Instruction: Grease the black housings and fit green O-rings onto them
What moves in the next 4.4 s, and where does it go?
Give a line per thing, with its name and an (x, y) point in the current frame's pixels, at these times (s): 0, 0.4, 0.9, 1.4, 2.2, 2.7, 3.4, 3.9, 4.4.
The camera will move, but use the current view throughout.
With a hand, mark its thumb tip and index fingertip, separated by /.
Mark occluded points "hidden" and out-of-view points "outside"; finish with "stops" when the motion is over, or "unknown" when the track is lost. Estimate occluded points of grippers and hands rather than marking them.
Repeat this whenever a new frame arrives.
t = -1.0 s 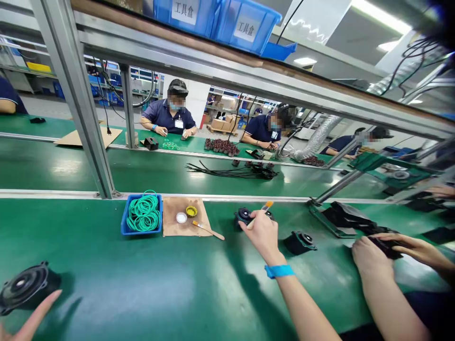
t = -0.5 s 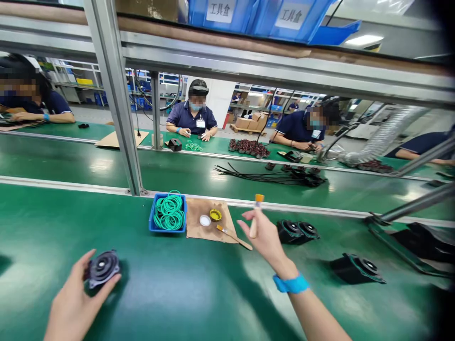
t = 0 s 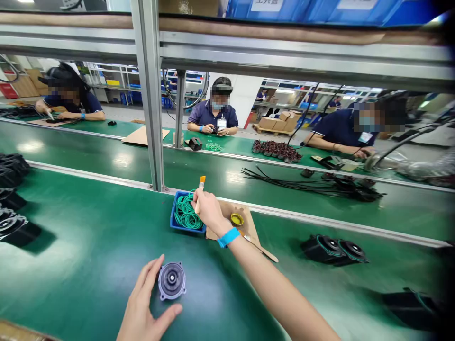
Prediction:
wooden-handled brush: (200, 194) (215, 192) (198, 253) (208, 295) (231, 273) (213, 273) (216, 265) (217, 273) (216, 274)
black housing: (171, 280) (177, 282) (178, 284) (179, 282) (179, 283) (179, 287) (179, 293) (188, 299) (191, 299)
green O-ring: hidden (195, 198) (176, 282) (179, 285) (178, 283) (180, 285) (181, 291) (190, 299) (194, 300)
left hand: (172, 294)/(164, 258) (176, 297)/(166, 263) (181, 301)/(172, 268) (174, 299)/(174, 291) (181, 300)/(166, 264) (186, 304)/(173, 274) (190, 312)/(177, 275) (195, 312)/(183, 283) (197, 307)/(186, 286)
right hand: (195, 202)/(195, 201) (200, 196)/(210, 200) (177, 271)/(193, 266) (193, 296)/(192, 306) (220, 272)/(204, 270) (206, 259)/(207, 282) (204, 262)/(208, 292) (202, 273)/(203, 296) (199, 273)/(199, 291)

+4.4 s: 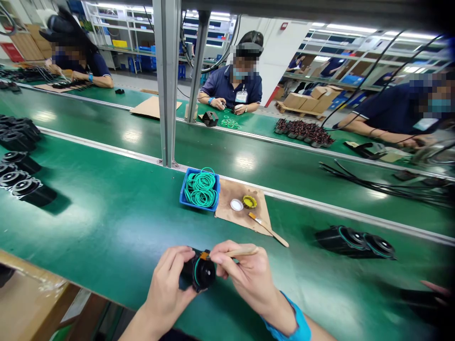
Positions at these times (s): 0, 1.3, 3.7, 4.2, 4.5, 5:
wooden-handled brush: (229, 253) (253, 262) hidden hidden (228, 193) (217, 191)
black housing: (198, 270) (192, 259) hidden hidden (321, 230) (321, 230)
black housing: (21, 162) (21, 162) (21, 162) (10, 164) (78, 198) (192, 255)
black housing: (33, 192) (33, 192) (114, 233) (123, 233) (128, 234) (128, 234)
black housing: (16, 182) (16, 182) (109, 228) (111, 218) stops
black housing: (4, 172) (4, 172) (102, 224) (90, 212) stops
green O-ring: (202, 271) (196, 257) hidden hidden (328, 227) (328, 227)
left hand: (204, 278)/(195, 258) (202, 270)/(188, 252) (115, 196)/(89, 190) (12, 142)/outside unknown
right hand: (212, 251)/(208, 266) (236, 263)/(229, 267) unknown

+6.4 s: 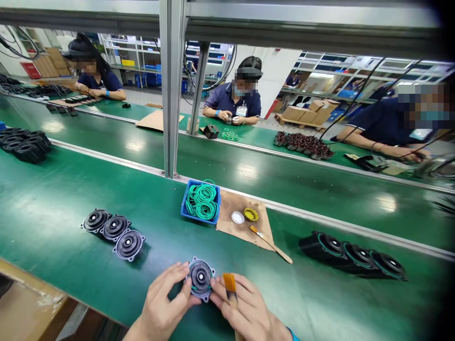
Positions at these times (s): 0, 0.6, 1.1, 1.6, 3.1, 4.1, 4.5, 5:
wooden-handled brush: (234, 305) (262, 289) (278, 209) (271, 209) (291, 220) (245, 274) (246, 263) (249, 269)
black housing: (200, 278) (200, 281) (202, 279) (202, 279) (203, 279) (203, 280) (206, 285) (208, 293)
green O-ring: (200, 281) (200, 281) (202, 278) (203, 278) (204, 278) (204, 279) (207, 285) (212, 295)
left hand: (193, 289)/(196, 283) (195, 290)/(190, 267) (202, 291)/(193, 256) (201, 291)/(194, 256) (203, 290)/(195, 254) (205, 294)/(195, 263) (209, 303)/(200, 266) (211, 307)/(201, 275)
right hand: (225, 304)/(213, 305) (246, 276)/(233, 271) (276, 199)/(265, 212) (267, 201)/(259, 212) (286, 213)/(276, 216) (245, 262)/(232, 279) (242, 255)/(230, 272) (240, 262)/(239, 294)

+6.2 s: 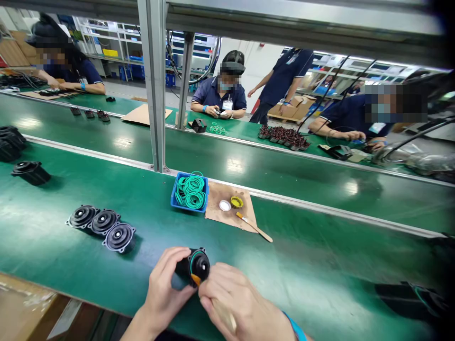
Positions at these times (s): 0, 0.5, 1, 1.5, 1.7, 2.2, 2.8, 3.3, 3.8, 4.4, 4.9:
wooden-handled brush: (215, 302) (254, 256) (224, 252) (347, 218) (272, 195) (203, 176) (202, 226) (199, 258) (201, 288) (231, 241) (208, 254)
black housing: (194, 266) (191, 263) (201, 260) (316, 227) stops
black housing: (119, 238) (119, 238) (119, 238) (121, 236) (141, 245) (173, 257) (173, 263) stops
green O-ring: (198, 265) (191, 262) (206, 261) (294, 233) (322, 224) stops
green O-ring: hidden hidden hidden hidden hidden (192, 187) (181, 250) (173, 264) stops
left hand: (193, 274)/(190, 255) (195, 280)/(180, 250) (204, 276)/(194, 249) (130, 241)/(103, 222) (149, 248)/(129, 227) (171, 273)/(167, 240) (187, 283)/(164, 239) (176, 281)/(169, 253) (161, 272)/(166, 267) (179, 277)/(167, 246) (179, 280)/(167, 250)
right hand: (204, 293)/(203, 307) (243, 251)/(230, 253) (204, 273)/(218, 261) (310, 213)/(334, 213) (252, 198)/(264, 202) (197, 184)/(198, 186) (182, 234)/(200, 234) (180, 287)/(185, 263) (191, 291)/(183, 300) (231, 232)/(212, 235) (199, 246)/(197, 263)

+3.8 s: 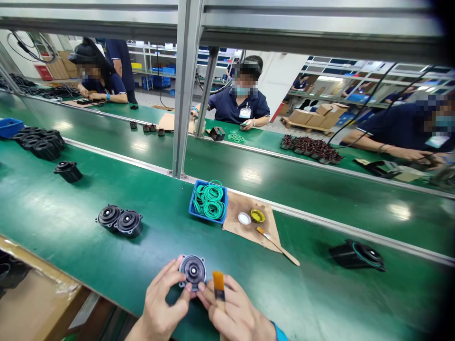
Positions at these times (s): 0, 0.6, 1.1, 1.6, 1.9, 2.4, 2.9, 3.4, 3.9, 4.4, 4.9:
wooden-handled brush: (221, 305) (257, 259) (230, 269) (232, 261) (227, 260) (237, 262) (228, 283) (225, 328) (238, 282) (232, 270) (256, 266)
black housing: (193, 273) (191, 272) (191, 273) (193, 277) (196, 283) (197, 286) (196, 286) (193, 283) (199, 285) (202, 287) (199, 281)
green O-ring: (193, 274) (192, 271) (192, 272) (193, 277) (197, 283) (201, 288) (201, 287) (198, 280) (201, 284) (206, 288) (197, 280)
left hand: (179, 280)/(184, 276) (196, 288)/(185, 254) (196, 292)/(185, 258) (196, 296)/(187, 259) (201, 302)/(192, 263) (200, 291)/(194, 270) (196, 290)/(195, 269) (193, 288)/(191, 264) (205, 293)/(195, 267) (202, 293)/(199, 270) (208, 308)/(191, 263)
right hand: (211, 307)/(202, 314) (259, 250)/(234, 248) (222, 259)/(217, 277) (224, 255)/(227, 285) (218, 258)/(216, 283) (224, 257)/(222, 284) (209, 282)/(209, 301) (213, 322)/(212, 331) (232, 278)/(219, 293) (224, 267)/(219, 294) (241, 268)/(234, 266)

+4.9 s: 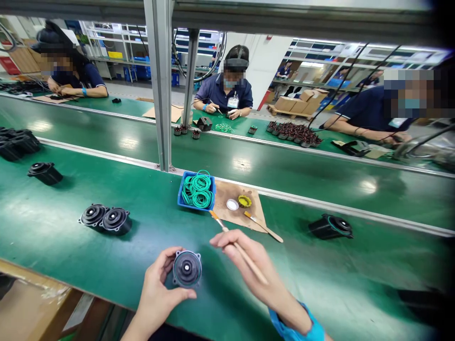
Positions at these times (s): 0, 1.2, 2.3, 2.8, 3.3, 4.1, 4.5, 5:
wooden-handled brush: (238, 247) (336, 205) (208, 235) (218, 275) (217, 281) (220, 269) (227, 271) (231, 250)
black housing: (186, 269) (316, 223) (310, 224) stops
black housing: (116, 221) (118, 221) (188, 258) stops
green O-ring: (186, 268) hidden (317, 220) stops
left hand: (198, 292)/(181, 253) (114, 213)/(121, 200) (197, 277)/(182, 242) (186, 270)/(187, 264) (181, 270)/(187, 267) (183, 270)/(187, 269) (185, 269)/(198, 269) (194, 272)/(183, 243)
right hand: (224, 251)/(219, 250) (310, 208)/(323, 204) (191, 241)/(201, 243) (203, 271)/(208, 279) (202, 277)/(202, 287) (208, 267)/(206, 275) (217, 273)/(212, 278) (228, 245)/(219, 264)

